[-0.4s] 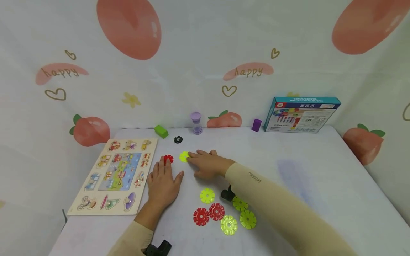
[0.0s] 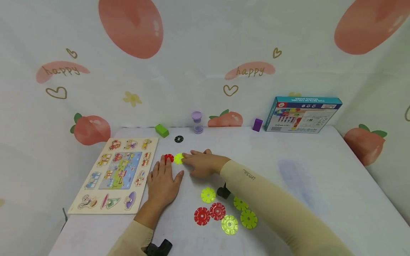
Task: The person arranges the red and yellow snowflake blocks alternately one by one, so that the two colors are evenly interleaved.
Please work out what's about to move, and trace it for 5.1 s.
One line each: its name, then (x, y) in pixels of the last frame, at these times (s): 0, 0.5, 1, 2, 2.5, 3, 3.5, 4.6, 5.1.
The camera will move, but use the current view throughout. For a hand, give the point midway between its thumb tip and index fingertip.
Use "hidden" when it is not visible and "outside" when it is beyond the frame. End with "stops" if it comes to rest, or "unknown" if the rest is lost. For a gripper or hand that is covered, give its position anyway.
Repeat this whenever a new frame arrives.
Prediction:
red snowflake block: (243, 186) (243, 186) (243, 186) (232, 167) (226, 164) (199, 161) (193, 159) stops
left hand: (173, 167) (173, 168) (181, 169) stops
right hand: (182, 168) (182, 169) (211, 167) (230, 165) (225, 165) (198, 164) (191, 170) (185, 167) (201, 176)

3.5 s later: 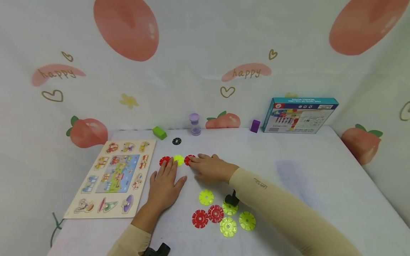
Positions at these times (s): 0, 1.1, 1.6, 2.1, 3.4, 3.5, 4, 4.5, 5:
yellow snowflake block: (206, 197) (206, 197) (206, 197) (207, 200) (207, 154) (205, 155) stops
right hand: (189, 172) (183, 169) (199, 177) (205, 199) (206, 157) (204, 157) (202, 157) (205, 150) (253, 187)

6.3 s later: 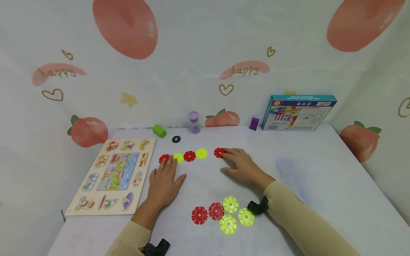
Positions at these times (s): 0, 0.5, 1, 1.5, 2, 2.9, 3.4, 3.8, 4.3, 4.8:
yellow snowflake block: (231, 205) (231, 205) (231, 205) (231, 205) (231, 205) (229, 203) (229, 201) (229, 185) (228, 150) (225, 148)
right hand: (219, 162) (211, 164) (212, 166) (213, 166) (211, 166) (230, 206) (227, 203) (229, 179) (228, 153) (223, 160)

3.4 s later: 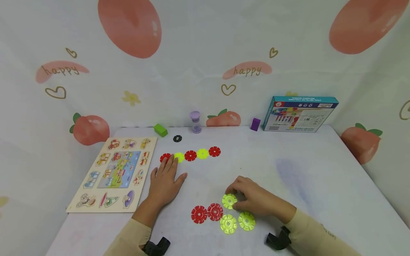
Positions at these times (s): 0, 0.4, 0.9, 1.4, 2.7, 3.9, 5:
yellow snowflake block: (229, 201) (230, 185) (229, 150) stops
red snowflake block: (215, 212) (215, 212) (215, 212) (215, 212) (215, 212) (215, 211) (242, 149)
right hand: (228, 203) (230, 179) (229, 153) (223, 160) (222, 163) (213, 210) (241, 152)

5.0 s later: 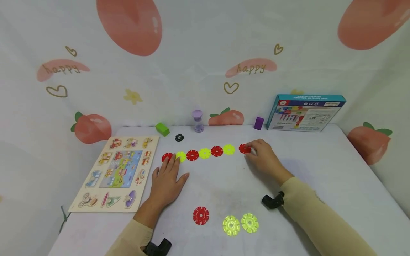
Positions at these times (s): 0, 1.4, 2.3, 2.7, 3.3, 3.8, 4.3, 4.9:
yellow snowflake block: (250, 223) (250, 223) (257, 166) (256, 146) (252, 145) stops
right hand: (244, 152) (238, 175) (258, 166) (256, 149) (250, 152) (249, 155) (246, 155) (198, 216)

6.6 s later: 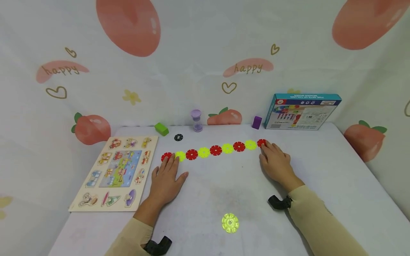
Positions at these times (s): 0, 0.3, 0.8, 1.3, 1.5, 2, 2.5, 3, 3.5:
yellow snowflake block: (230, 223) (230, 223) (230, 223) (230, 223) (230, 223) (230, 222) (245, 186) (277, 143) hidden
right hand: (260, 151) (259, 152) (259, 154) (254, 153) (244, 165) (228, 223) (247, 185) (280, 143) unknown

